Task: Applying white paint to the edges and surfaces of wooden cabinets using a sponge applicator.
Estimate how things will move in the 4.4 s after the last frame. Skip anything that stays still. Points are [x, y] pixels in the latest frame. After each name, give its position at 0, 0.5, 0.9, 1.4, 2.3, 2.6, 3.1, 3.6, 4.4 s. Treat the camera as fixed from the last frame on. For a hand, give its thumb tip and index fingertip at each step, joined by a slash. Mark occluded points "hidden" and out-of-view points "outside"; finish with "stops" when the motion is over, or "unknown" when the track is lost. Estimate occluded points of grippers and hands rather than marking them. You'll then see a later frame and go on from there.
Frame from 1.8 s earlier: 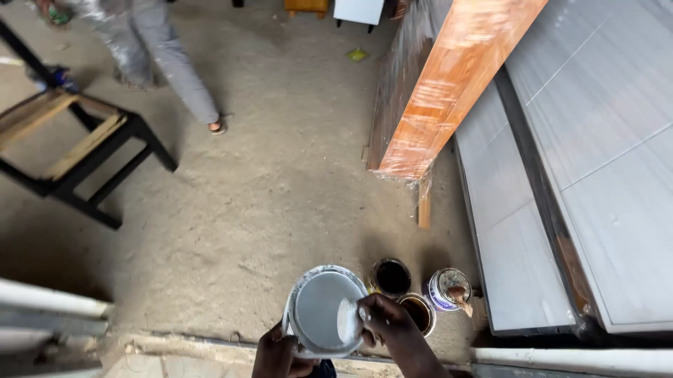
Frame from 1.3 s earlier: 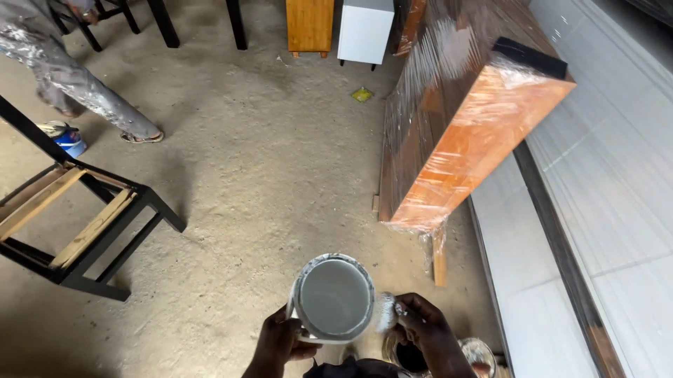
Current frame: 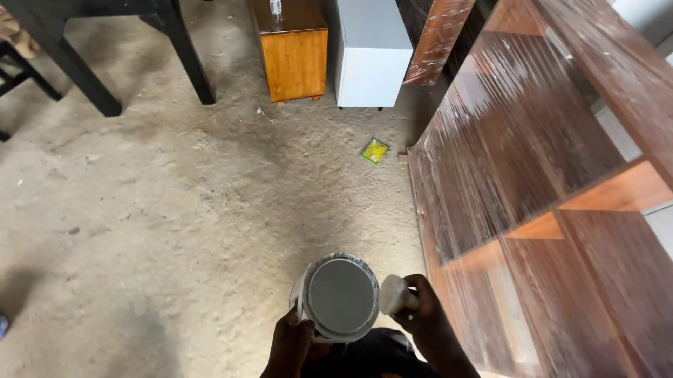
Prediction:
white paint bucket: [339, 298] [296, 155] [268, 84] [270, 29] [302, 15] [300, 17] [295, 19] [296, 18] [298, 25]
round sponge applicator: [394, 295] [355, 154] [314, 71] [309, 24] [336, 42] [326, 43] [327, 43] [337, 45] [330, 56]
left hand: [308, 330]/[315, 303] [274, 170]/[282, 169] [254, 95]/[258, 97] [253, 29]/[258, 35] [290, 15]/[288, 20] [287, 16]/[287, 23] [282, 18]/[283, 26] [284, 17]/[286, 26] [285, 23]/[282, 30]
right hand: [390, 314]/[400, 292] [351, 162]/[349, 168] [299, 78]/[306, 82] [298, 20]/[297, 26] [331, 37]/[345, 43] [322, 40]/[337, 43] [322, 39]/[337, 44] [332, 41]/[347, 45] [323, 51]/[335, 57]

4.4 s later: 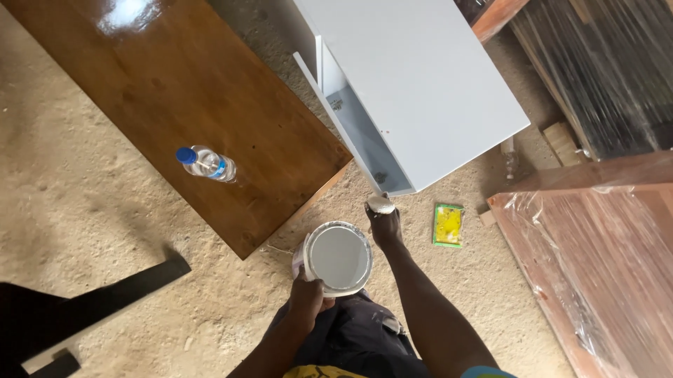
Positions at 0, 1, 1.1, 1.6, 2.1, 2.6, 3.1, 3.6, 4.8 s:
white paint bucket: [338, 258] [438, 229] [444, 222] [465, 173] [467, 182] stops
round sponge applicator: [381, 205] [504, 230] [499, 234] [486, 221] [479, 210] [483, 204] [483, 203] [480, 207] [418, 212]
long white cabinet: [415, 84] [415, 84] [415, 84] [415, 84] [379, 145] [388, 142] [405, 138] [447, 119] [447, 119]
white hinged cabinet door: [339, 126] hidden hidden hidden hidden hidden hidden hidden [387, 142]
left hand: [319, 285]/[301, 265] [434, 250]/[419, 244] [440, 239]/[431, 239] [460, 189]/[456, 189] [389, 193]/[394, 183] [386, 184]/[392, 179] [396, 182]/[401, 179] [420, 188]/[423, 186] [385, 240]/[387, 238]
right hand: [365, 206]/[382, 193] [495, 219]/[479, 223] [490, 225]/[477, 227] [485, 211]/[467, 207] [477, 202]/[457, 198] [482, 196]/[461, 192] [481, 194]/[461, 192] [477, 199]/[459, 196] [406, 212]/[429, 189]

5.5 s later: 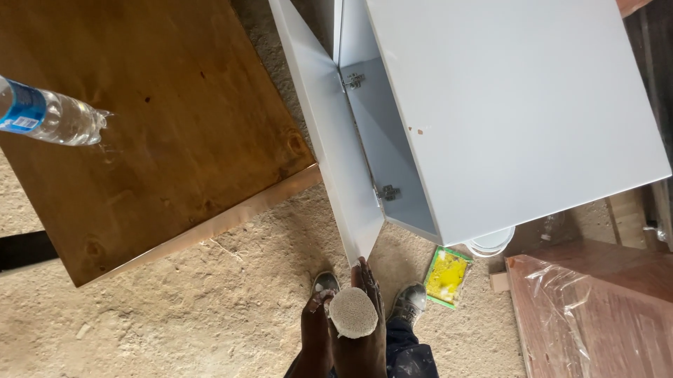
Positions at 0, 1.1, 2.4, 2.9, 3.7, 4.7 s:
white paint bucket: [491, 242] [491, 242] [491, 226] [463, 288] outside hidden
round sponge applicator: [353, 313] [429, 312] [541, 339] [529, 374] outside outside
white hinged cabinet door: [334, 136] [350, 161] stops
left hand: [326, 297]/[336, 292] [367, 304]/[367, 299] [470, 248]/[459, 236] [441, 316]/[436, 304] outside outside
right hand: [343, 295]/[376, 260] [404, 299]/[418, 269] [523, 338]/[532, 326] outside/[536, 357] outside outside

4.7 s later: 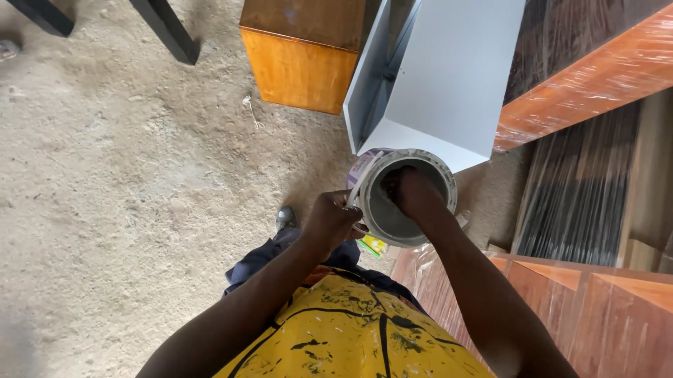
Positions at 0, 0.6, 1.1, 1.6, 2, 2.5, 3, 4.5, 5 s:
white paint bucket: [404, 197] [401, 207] [394, 205] [402, 201] [403, 190] [385, 139] [368, 86] [373, 107] [373, 112]
round sponge applicator: [390, 186] [392, 198] [393, 210] [389, 218] [392, 208] [374, 172] [396, 111] [413, 65] [412, 64]
left hand: [356, 214]/[365, 201] [356, 223]/[365, 214] [357, 220]/[366, 211] [364, 218]/[370, 208] [368, 208]/[375, 199] [352, 159]/[359, 155] [344, 123]/[341, 120] [386, 138]/[382, 143] [386, 144]/[381, 152]
right hand: [391, 187]/[392, 187] [383, 194]/[388, 188] [405, 199]/[396, 198] [402, 206]/[393, 203] [403, 194]/[394, 196] [385, 159]/[384, 164] [399, 97]/[397, 100] [419, 65]/[412, 63] [416, 61]/[409, 57]

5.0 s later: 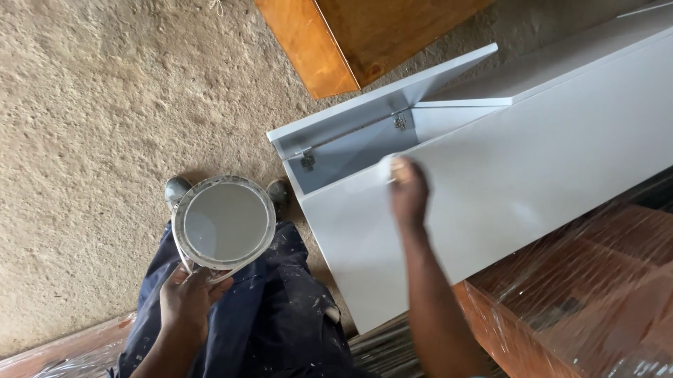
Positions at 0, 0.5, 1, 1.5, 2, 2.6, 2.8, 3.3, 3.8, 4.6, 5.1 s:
white paint bucket: [224, 223] [231, 229] [235, 226] [238, 224] [237, 225] [234, 226] [234, 227] [224, 234] [222, 231] [220, 233] [228, 230]
round sponge applicator: [390, 169] [390, 172] [314, 208] [354, 194] [459, 138] [384, 176] [474, 126] [359, 166] [328, 208] [263, 234] [467, 138]
left hand: [217, 263]/[211, 255] [222, 266]/[220, 261] [226, 265]/[224, 255] [229, 264]/[226, 259] [227, 263]/[221, 260] [222, 269]/[219, 259] [224, 268]/[221, 259] [213, 275]/[213, 267] [212, 272]/[209, 267] [211, 276]/[206, 270] [212, 276]/[203, 266]
right hand: [397, 172]/[395, 159] [397, 175]/[396, 163] [321, 220]/[320, 197] [355, 196]/[354, 183] [465, 138]/[464, 131] [389, 177]/[390, 165] [477, 123]/[478, 117] [360, 161]/[363, 165] [337, 220]/[328, 202] [262, 237]/[265, 228] [467, 142]/[474, 133]

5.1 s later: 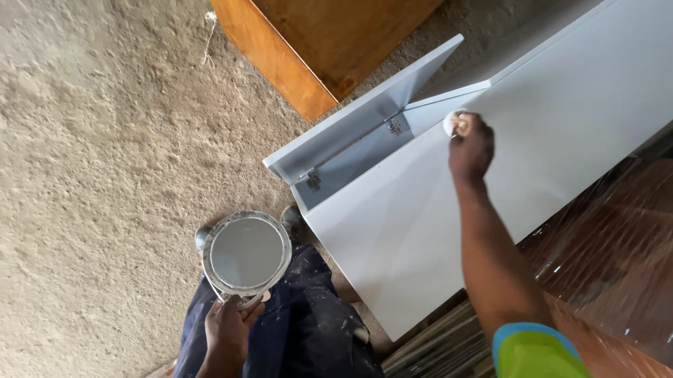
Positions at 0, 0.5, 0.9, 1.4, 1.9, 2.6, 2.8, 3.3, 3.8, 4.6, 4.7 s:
white paint bucket: [247, 253] [222, 261] [153, 294] [156, 255] [145, 165] [145, 38] [129, 52] [124, 68] [173, 112] [173, 186] [167, 187]
round sponge applicator: [456, 124] [342, 269] [183, 377] outside [116, 207] outside outside [44, 254] outside outside outside
left hand: [238, 297]/[230, 290] [209, 308]/[216, 303] [123, 348]/[132, 329] [115, 327]/[103, 306] [67, 218]/[94, 186] [23, 30]/[32, 17] outside [33, 35]/[48, 15] [105, 103]/[119, 100] [103, 189]/[119, 179] [97, 182]/[111, 176]
right hand: [458, 128]/[462, 117] [346, 268]/[352, 265] outside outside [121, 233]/[142, 222] outside outside [19, 275]/[46, 278] outside outside outside

